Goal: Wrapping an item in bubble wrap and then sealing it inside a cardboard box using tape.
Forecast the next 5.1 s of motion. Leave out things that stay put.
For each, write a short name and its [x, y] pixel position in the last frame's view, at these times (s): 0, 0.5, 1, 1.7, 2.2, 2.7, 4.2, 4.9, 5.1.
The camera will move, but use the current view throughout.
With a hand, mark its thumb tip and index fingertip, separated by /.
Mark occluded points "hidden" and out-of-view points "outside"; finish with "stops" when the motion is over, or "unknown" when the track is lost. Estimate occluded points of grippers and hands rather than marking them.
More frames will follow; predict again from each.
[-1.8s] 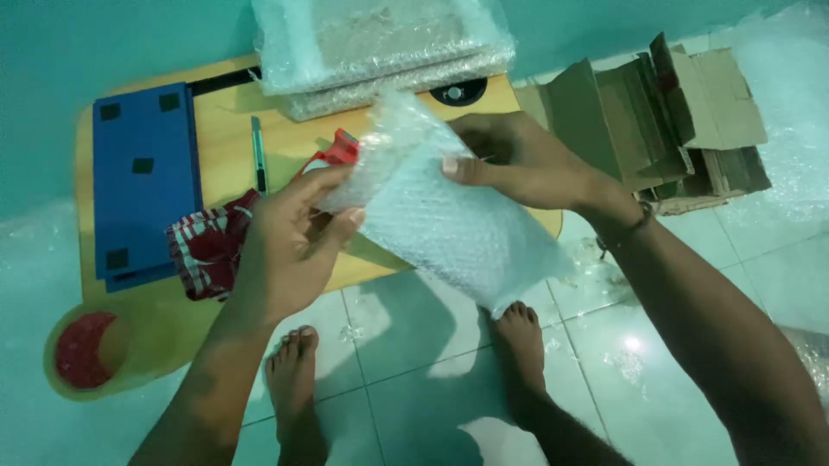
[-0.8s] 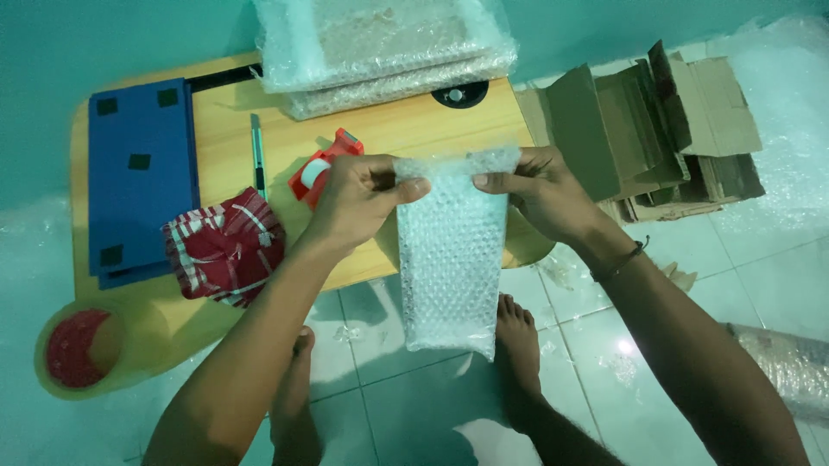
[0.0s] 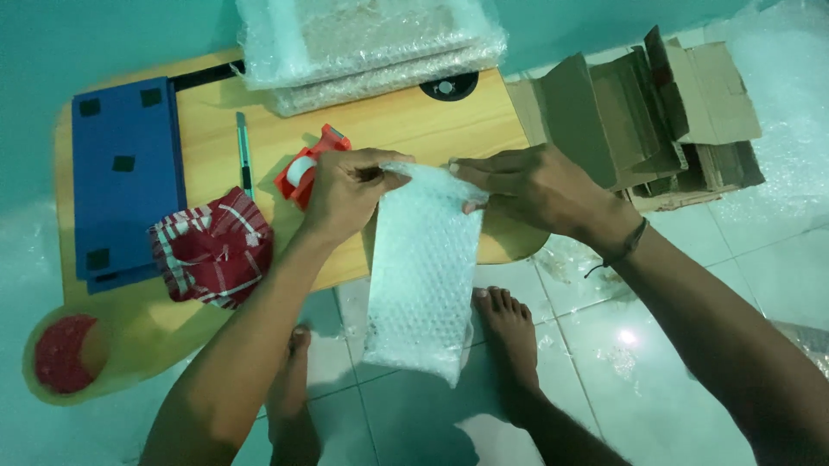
bubble-wrapped white flat item: [425, 269] [424, 275] [435, 285] [421, 291] [426, 287] [429, 289] [426, 291] stops
red tape dispenser: [310, 167] [310, 167] [310, 167] [310, 167] [310, 167] [310, 167] [440, 211] [443, 219] [447, 219]
left hand: [403, 177]/[406, 162] [405, 180]/[413, 164] [403, 211]/[408, 192] [396, 204]/[408, 195] [391, 214]/[405, 200] [363, 201]/[370, 179] [438, 237]/[429, 191] [433, 245]/[442, 199] [435, 244]/[444, 198]
right hand: [483, 203]/[458, 180] [488, 190]/[464, 193] [468, 206]/[451, 182] [462, 214]/[450, 195] [472, 211]/[455, 193] [476, 214]/[444, 199] [517, 176]/[493, 153] [482, 220]/[482, 222] [509, 217]/[511, 223]

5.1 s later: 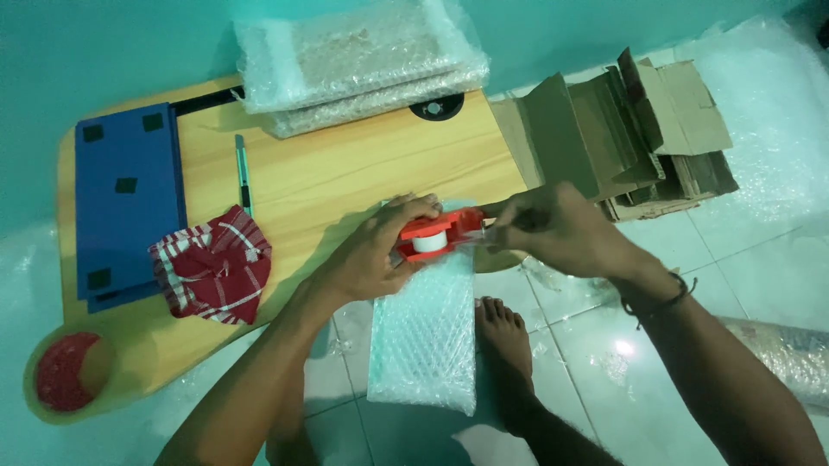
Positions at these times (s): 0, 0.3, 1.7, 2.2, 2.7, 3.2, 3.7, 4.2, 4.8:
bubble-wrapped white flat item: [424, 311] [423, 310] [418, 315] [418, 316] [407, 316] [410, 315] [409, 314] [409, 318] [408, 323]
red tape dispenser: [438, 234] [439, 236] [443, 236] [443, 235] [438, 226] [441, 231] [362, 169] [327, 185] [327, 185]
left hand: [427, 261]/[434, 216] [433, 261]/[436, 216] [430, 265]/[436, 219] [431, 265]/[437, 218] [428, 257]/[430, 214] [428, 259]/[431, 217] [368, 196]/[349, 158] [338, 202]/[289, 145] [444, 194]/[438, 209]
right hand: [496, 232]/[499, 238] [514, 229]/[514, 241] [481, 228]/[497, 230] [482, 227]/[499, 231] [534, 196]/[539, 211] [478, 222]/[500, 137] [463, 255]/[463, 190] [459, 258]/[460, 204] [462, 257]/[456, 192]

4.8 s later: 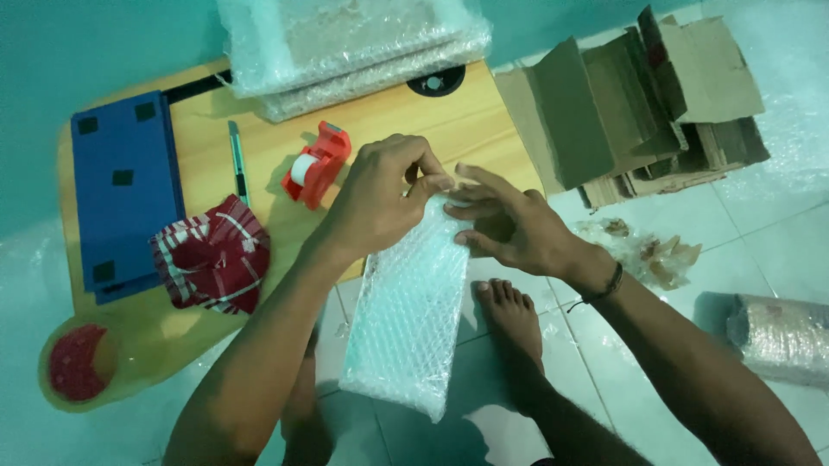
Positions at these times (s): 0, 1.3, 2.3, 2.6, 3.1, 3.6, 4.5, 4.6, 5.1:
left hand: [441, 172]/[435, 188] [414, 239]/[416, 230] [412, 236]/[417, 223] [416, 240]/[426, 227] [398, 268]/[396, 231] [419, 229]/[431, 240] [418, 241]/[431, 244] [416, 242]/[428, 245] [418, 291]/[426, 242]
right hand: [465, 237]/[457, 169] [449, 241]/[438, 218] [455, 238]/[432, 197] [454, 242]/[437, 218] [456, 249]/[435, 207] [456, 242]/[446, 223] stops

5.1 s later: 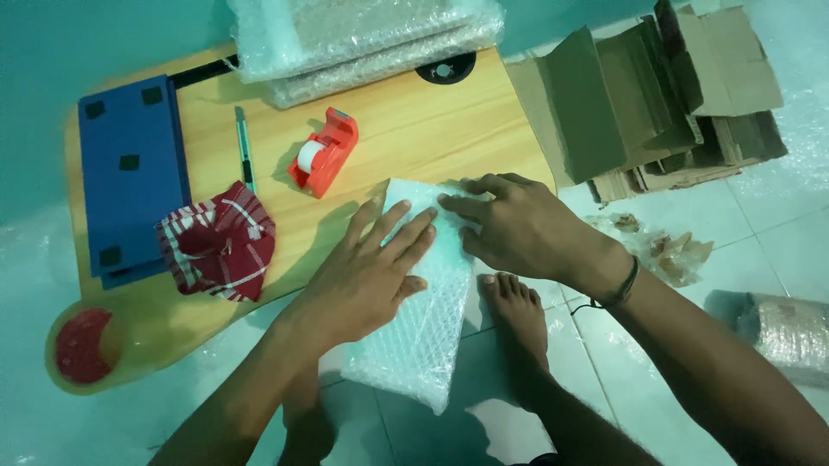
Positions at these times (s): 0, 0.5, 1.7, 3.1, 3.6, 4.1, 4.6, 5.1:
bubble-wrapped white flat item: [417, 298] [411, 296] [437, 242] [411, 213] [450, 206] stops
folded brown cardboard sheet: [573, 109] [573, 109] [573, 109] [573, 109] [573, 109] [573, 109] [555, 103] [533, 116]
left hand: [427, 279]/[435, 230] [430, 246]/[437, 203] [387, 336]/[391, 338] [360, 240]/[317, 216] [444, 261]/[417, 192] [746, 82]/[695, 83] [531, 152]/[503, 158] [487, 176]/[479, 177]
right hand: [462, 228]/[455, 213] [469, 230]/[460, 209] [501, 209]/[509, 149] [522, 216]/[530, 193] [628, 152]/[624, 155] [695, 115]/[705, 110] [613, 160]/[618, 147] [601, 157]/[604, 155]

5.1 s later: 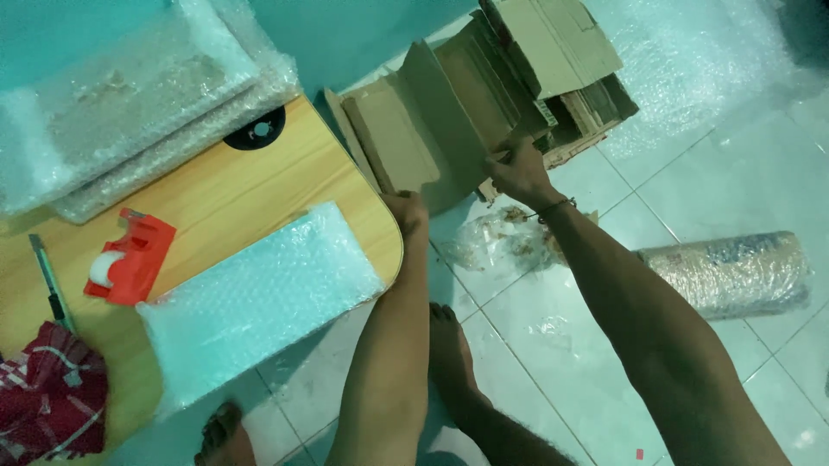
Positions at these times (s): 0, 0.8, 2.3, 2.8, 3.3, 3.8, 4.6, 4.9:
bubble-wrapped white flat item: [259, 306] [259, 306] [259, 306] [325, 317] outside [308, 279] [334, 278] [333, 275]
folded brown cardboard sheet: [414, 132] [479, 114] [366, 122] [307, 202] [326, 194] [295, 187] [289, 221] [291, 214]
left hand: [399, 195]/[393, 197] [427, 188]/[418, 176] [330, 350]/[303, 276] [346, 326]/[303, 310] outside/[355, 451] [299, 374]/[300, 246] [322, 361]/[317, 237] [329, 357]/[318, 241]
right hand: [486, 159]/[491, 154] [571, 150]/[559, 153] [481, 79]/[505, 50] [369, 143]/[429, 83] [423, 121]/[432, 99] [379, 160]/[381, 150] [379, 155]/[380, 170] [384, 154]/[386, 166]

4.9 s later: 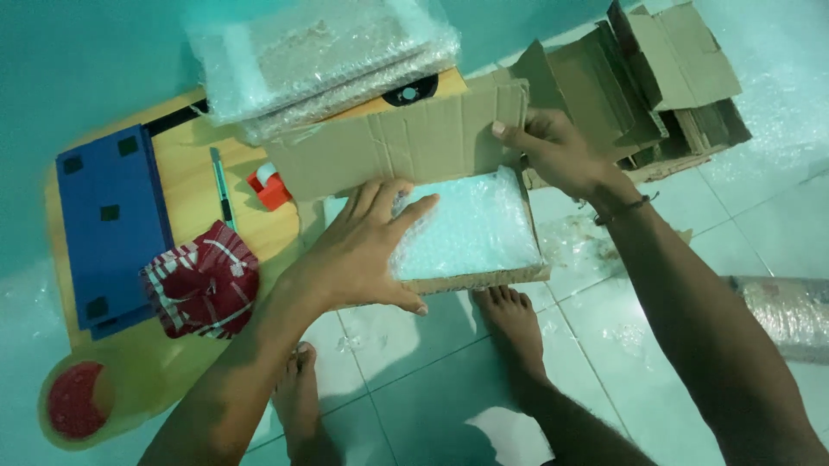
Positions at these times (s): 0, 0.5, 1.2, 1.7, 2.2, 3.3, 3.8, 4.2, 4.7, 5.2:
bubble-wrapped white flat item: [438, 233] [433, 238] [430, 225] [440, 249] [435, 253] [401, 252] stops
folded brown cardboard sheet: [412, 171] [409, 176] [404, 189] [410, 220] [412, 223] [406, 216] [404, 219] [405, 218] [397, 218] [395, 222]
left hand: [418, 308]/[431, 199] [415, 313]/[427, 212] [423, 272]/[421, 217] [409, 264]/[415, 234] [409, 254]/[394, 223] [325, 324]/[325, 289] [321, 297]/[319, 292] [368, 302]/[361, 303] [524, 262]/[512, 264] [691, 216]/[673, 218]
right hand: [501, 132]/[495, 146] [502, 138]/[492, 136] [507, 180]/[489, 150] [488, 283]/[485, 200] [478, 270]/[492, 241] [496, 237]/[467, 179] [496, 241]/[468, 180] [494, 238]/[470, 177] [512, 256]/[467, 180] [518, 241]/[504, 188]

